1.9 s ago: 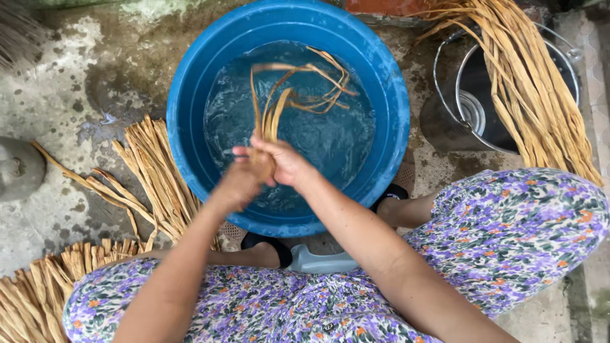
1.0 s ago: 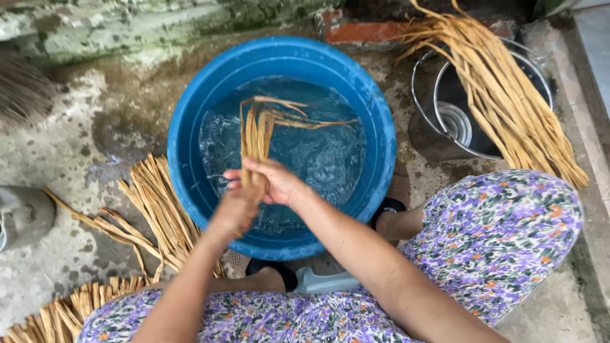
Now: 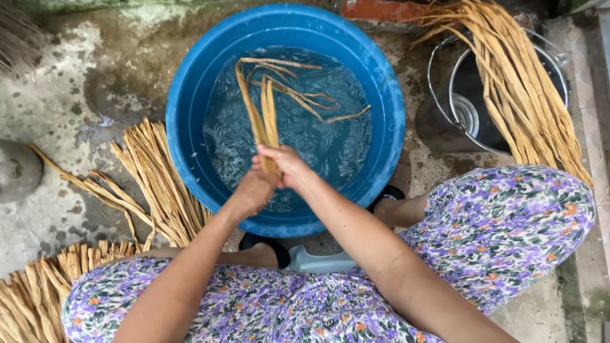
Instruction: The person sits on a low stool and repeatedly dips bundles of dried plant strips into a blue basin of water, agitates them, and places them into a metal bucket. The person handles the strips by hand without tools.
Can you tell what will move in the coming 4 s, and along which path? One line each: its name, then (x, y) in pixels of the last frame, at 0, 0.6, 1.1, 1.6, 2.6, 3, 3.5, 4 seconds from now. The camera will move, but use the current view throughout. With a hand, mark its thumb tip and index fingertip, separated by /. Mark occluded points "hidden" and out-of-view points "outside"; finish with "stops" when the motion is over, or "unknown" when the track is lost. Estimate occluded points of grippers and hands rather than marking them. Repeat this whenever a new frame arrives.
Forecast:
bundle of dried plant strips: (259, 95) (251, 91) (321, 122) (277, 109) (258, 78) (265, 96) (269, 111) (284, 124)
left hand: (278, 182)/(281, 187) (219, 156)/(228, 155) (295, 198)/(286, 215) (256, 167)/(261, 171) (272, 141)/(272, 141) (286, 175)/(278, 179) (296, 158)/(304, 159) (313, 187)/(305, 189)
right hand: (256, 142)/(254, 145) (344, 100)/(310, 115) (311, 125)/(307, 119) (279, 123)/(262, 130) (279, 141)/(279, 129) (341, 135)/(342, 133) (321, 146)/(322, 148) (302, 193)/(301, 192)

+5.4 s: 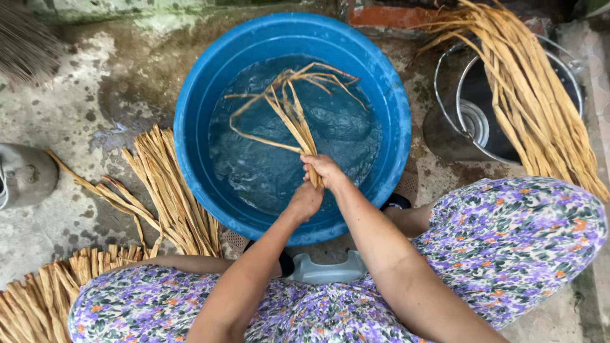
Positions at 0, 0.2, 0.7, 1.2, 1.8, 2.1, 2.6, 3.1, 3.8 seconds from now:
bundle of dried plant strips: (289, 110) (319, 131) (260, 100) (324, 152) (286, 108) (306, 103) (276, 108) (214, 83) (244, 122)
left hand: (324, 180)/(319, 189) (326, 205)/(319, 207) (230, 142)/(238, 151) (284, 179)/(288, 183) (289, 167)/(287, 185) (302, 177)/(297, 185) (168, 123)/(190, 139) (260, 124)/(264, 131) (301, 154)/(314, 160)
right hand: (295, 153)/(297, 156) (318, 135)/(316, 138) (325, 104)/(308, 123) (355, 113)/(352, 112) (265, 139)/(260, 132) (299, 114)/(292, 103) (374, 96)/(363, 101) (299, 143)/(298, 139) (287, 183)/(301, 150)

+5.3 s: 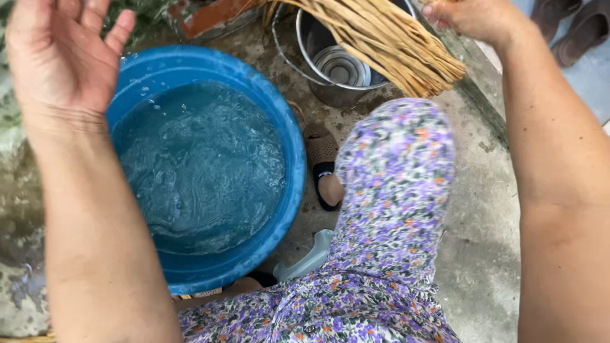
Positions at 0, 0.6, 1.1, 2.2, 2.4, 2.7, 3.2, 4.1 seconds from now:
thin bundle of dried plant strips: hidden hidden hidden (131, 306) (85, 323) outside (21, 244) (140, 196)
left hand: outside (47, 108)/(57, 100) outside (175, 279)/(169, 292) (128, 304)/(127, 301) outside (106, 185)/(95, 165) (241, 194)/(231, 189)
right hand: (426, 11)/(431, 16) (423, 71)/(435, 54) (424, 30)/outside (339, 37)/(321, 26) (334, 37)/(316, 25) (323, 45)/(307, 31) (324, 51)/(306, 40) (241, 173)/(248, 170)

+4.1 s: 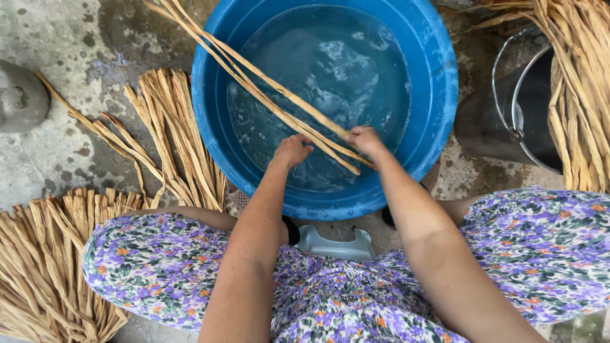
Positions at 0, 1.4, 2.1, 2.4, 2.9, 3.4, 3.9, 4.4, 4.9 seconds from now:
thin bundle of dried plant strips: (255, 84) (304, 30) (255, 42) (319, 72) (258, 51) (317, 126) (296, 60) (314, 120) (305, 67)
left hand: (317, 146)/(310, 135) (329, 118)/(333, 141) (225, 118)/(237, 113) (315, 156)/(302, 171) (177, 103)/(192, 95) (239, 155)/(260, 141) (264, 130)/(268, 124) (238, 134)/(245, 149) (286, 141)/(284, 157)
right hand: (333, 131)/(338, 132) (307, 111)/(304, 121) (338, 78)/(318, 94) (311, 109)/(306, 112) (363, 80)/(345, 101) (383, 99)/(375, 95) (289, 105)/(271, 113) (406, 82)/(387, 88) (279, 117)/(268, 117)

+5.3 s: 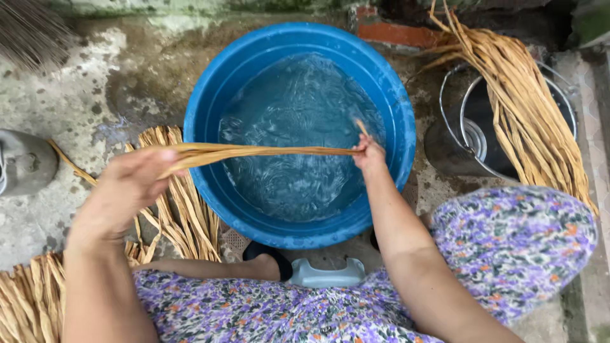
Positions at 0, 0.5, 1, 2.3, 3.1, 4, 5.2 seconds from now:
thin bundle of dried plant strips: (272, 151) (275, 95) (295, 156) (291, 113) (272, 96) (291, 93) (275, 152)
left hand: (178, 156)/(189, 168) (265, 177)/(269, 179) (212, 169)/(223, 174) (262, 169)/(258, 172) (292, 153)/(298, 157) (313, 202)/(314, 203) (233, 128)/(242, 130)
right hand: (368, 126)/(361, 129) (265, 144)/(255, 147) (380, 121)/(366, 123) (289, 179)/(289, 173) (290, 166)/(286, 165) (289, 188)/(287, 192) (382, 152)/(381, 156)

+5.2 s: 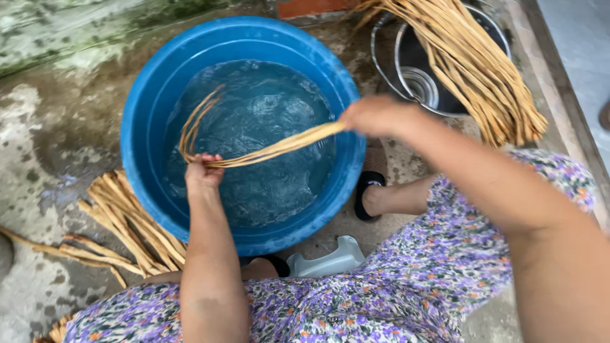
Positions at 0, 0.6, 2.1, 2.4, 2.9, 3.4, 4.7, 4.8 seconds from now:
thin bundle of dried plant strips: (243, 160) (487, 44) hidden hidden hidden hidden hidden hidden
bundle of long dried plant strips: hidden hidden hidden hidden (148, 253) (123, 258) (41, 204) (94, 149)
left hand: (193, 149)/(202, 148) outside (144, 274)/(138, 275) (182, 278)/(173, 280) (169, 240)/(136, 258) (134, 259)/(125, 253) (135, 179)/(116, 141) (167, 155)/(145, 109)
right hand: (347, 128)/(348, 132) (523, 87)/(517, 83) unknown

